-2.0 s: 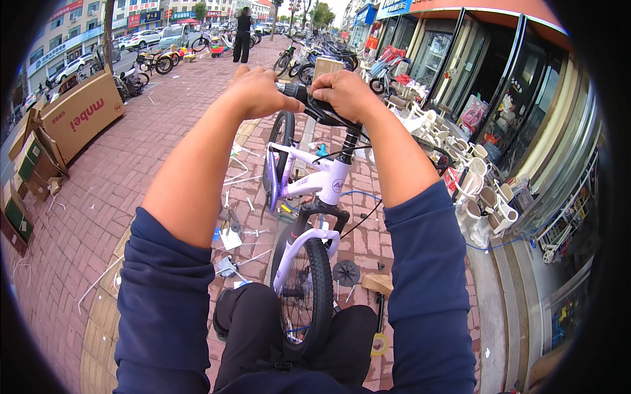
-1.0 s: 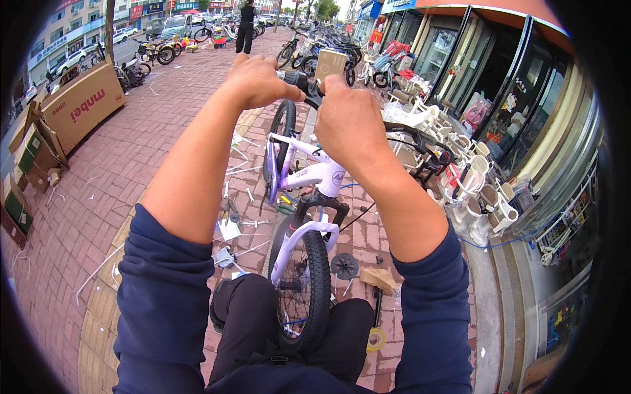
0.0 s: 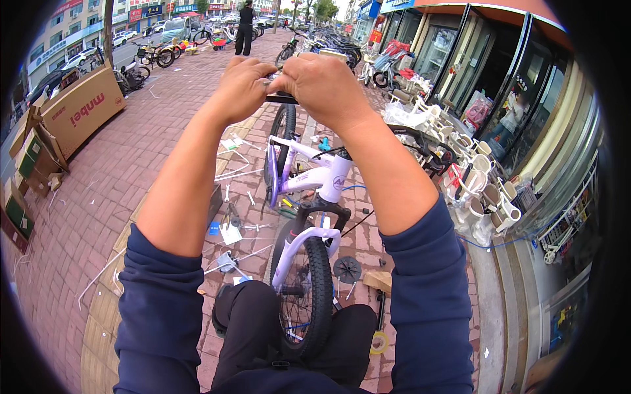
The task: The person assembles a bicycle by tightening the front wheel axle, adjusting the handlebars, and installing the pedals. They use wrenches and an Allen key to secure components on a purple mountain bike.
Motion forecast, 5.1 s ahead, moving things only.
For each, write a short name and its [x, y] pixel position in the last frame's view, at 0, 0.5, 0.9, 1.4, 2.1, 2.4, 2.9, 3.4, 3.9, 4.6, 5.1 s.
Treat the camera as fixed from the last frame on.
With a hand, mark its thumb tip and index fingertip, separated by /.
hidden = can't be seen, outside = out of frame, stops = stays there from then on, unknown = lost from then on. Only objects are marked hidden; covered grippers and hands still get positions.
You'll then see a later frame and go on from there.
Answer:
purple mountain bike: [314, 181] [317, 182] [319, 179] [315, 183] [318, 181] [323, 178] [332, 182] [331, 181] [329, 180] [326, 177] [321, 174]
metal Allen key: [275, 73] [257, 66] [261, 67] [261, 63] [264, 67] [379, 65] [446, 171] [433, 140] [434, 139] [429, 137] [432, 133]
left hand: [270, 80]/[273, 73] [256, 87]/[270, 74] [253, 83]/[270, 56] [251, 86]/[272, 70] [250, 88]/[269, 69] [256, 77]/[270, 62] [371, 106]/[342, 105] [350, 107]/[327, 106] [343, 104]/[326, 103] [339, 99]/[316, 99] [413, 145]/[411, 131]
right hand: [271, 83]/[294, 77] [263, 68]/[286, 70] [278, 72]/[294, 72] [272, 66]/[296, 70] [293, 72]/[292, 69] [378, 80]/[378, 77] [442, 147]/[438, 144] [434, 140]/[434, 140] [437, 140]/[436, 139] [433, 136]/[433, 136] [436, 138]/[435, 140]

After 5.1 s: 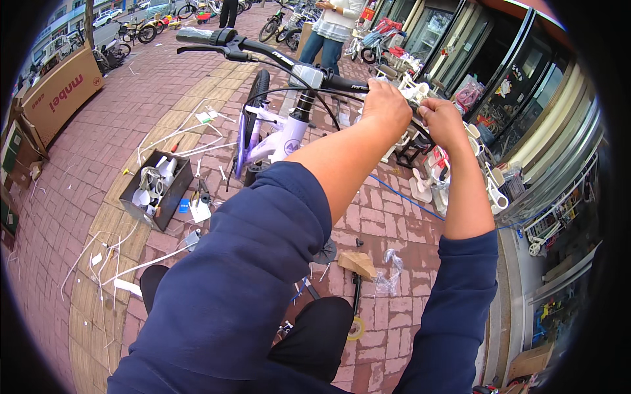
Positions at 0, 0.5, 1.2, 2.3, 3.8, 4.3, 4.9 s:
purple mountain bike: [281, 146] [284, 137] [288, 138] [289, 137] [273, 152] [275, 154] [262, 120]
metal Allen key: [414, 103] [411, 101] [420, 113] [420, 106] [411, 102] [396, 87] hidden
left hand: [390, 115]/[389, 98] [386, 116]/[384, 115] [389, 117]/[383, 113] [389, 113]/[383, 109] [257, 52]/[249, 53] [259, 53]/[250, 50] unknown
right hand: [419, 108]/[418, 112] [415, 107]/[413, 108] [435, 133]/[435, 132] [441, 125]/[439, 122] [407, 96]/[408, 93] [405, 90]/[405, 88] unknown

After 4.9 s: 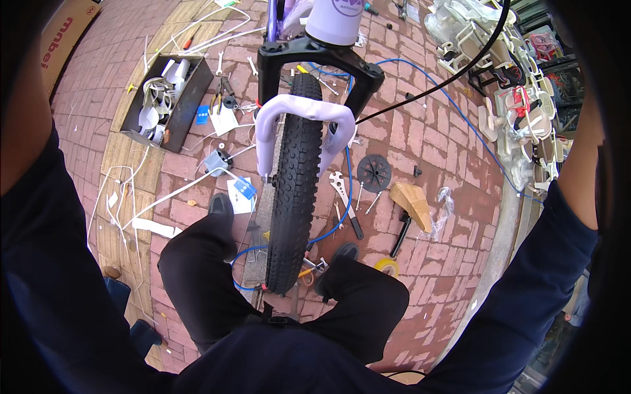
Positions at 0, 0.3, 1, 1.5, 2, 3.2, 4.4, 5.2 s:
purple mountain bike: [323, 2] outside hidden hidden hidden hidden hidden hidden

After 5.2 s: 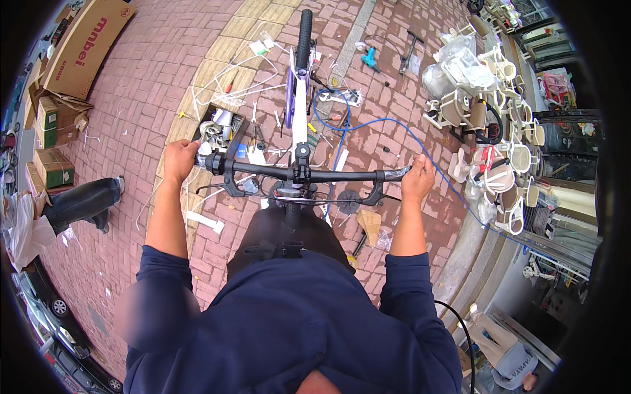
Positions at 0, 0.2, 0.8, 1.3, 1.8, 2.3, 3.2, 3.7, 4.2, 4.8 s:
metal Allen key: hidden hidden hidden [348, 118] [319, 134] [304, 127] [299, 129] [301, 137] [303, 138] [302, 128]
left hand: [197, 142]/[194, 154] [197, 144]/[193, 154] [198, 142]/[193, 151] [289, 155]/[282, 154] [285, 158]/[271, 166] [296, 139]/[297, 137] [298, 139]/[293, 148] [304, 140]/[299, 150] [305, 140]/[302, 150] [307, 143]/[305, 152]
right hand: [423, 155]/[416, 158] [422, 154]/[413, 157] [421, 150]/[418, 152] [339, 125]/[339, 124] [315, 139]/[318, 135] [304, 119]/[303, 119] [295, 119]/[299, 125] [295, 128]/[295, 131] [299, 132]/[300, 134] [296, 119]/[296, 118]

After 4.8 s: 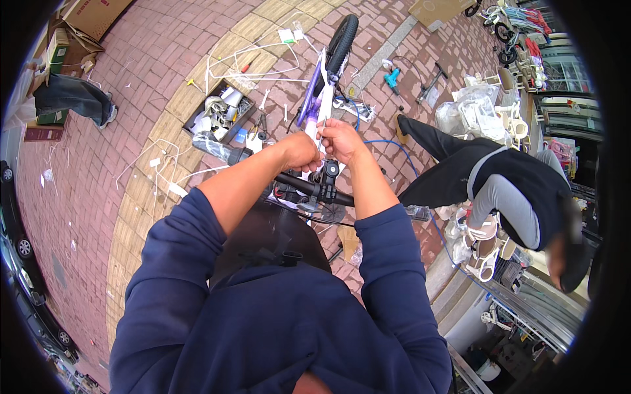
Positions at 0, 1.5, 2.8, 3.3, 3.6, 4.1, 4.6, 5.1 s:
purple mountain bike: [319, 163] [316, 162] [317, 162] [314, 164] [312, 157] [311, 155] [314, 153] [316, 146]
metal Allen key: [321, 139] [331, 139] [324, 145] [333, 147] [339, 131] [323, 132] stops
right hand: [318, 128]/[318, 127] [329, 125]/[328, 132] [320, 136]/[318, 139] [330, 148]/[331, 146] [333, 130]/[332, 130] [319, 125]/[318, 125] [324, 117]/[321, 119] [328, 110]/[325, 118]

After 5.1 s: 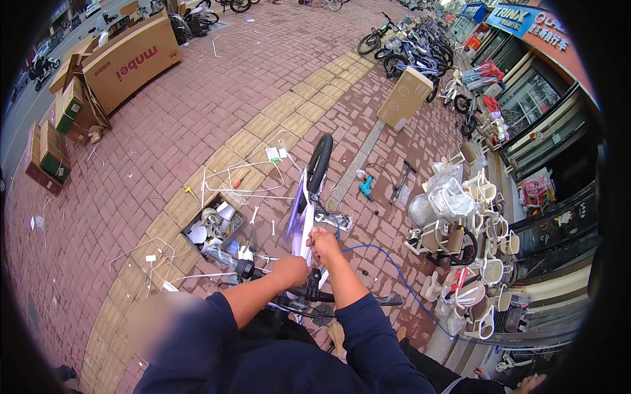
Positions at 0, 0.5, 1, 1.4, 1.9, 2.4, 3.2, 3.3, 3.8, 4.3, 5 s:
metal Allen key: [310, 247] [313, 250] [305, 274] [303, 261] [301, 259] [306, 244] [305, 253] [306, 251] [307, 252] [313, 250] [304, 250]
left hand: [305, 271]/[298, 273] [299, 282]/[295, 283] [298, 281]/[292, 280] [299, 264]/[297, 264] [302, 263]/[298, 263] [304, 266]/[306, 268] [313, 266]/[307, 271] [313, 267]/[308, 271] [302, 281]/[297, 282] [305, 280]/[301, 283] [298, 279]/[291, 281]
right hand: [311, 228]/[309, 235] [317, 231]/[313, 239] [308, 267]/[309, 268] [305, 259]/[304, 259] [302, 263]/[301, 259] [306, 238]/[305, 241] [302, 244]/[300, 246] [305, 240]/[302, 241] [308, 234]/[305, 238] [316, 231]/[312, 234] [301, 238]/[303, 247]

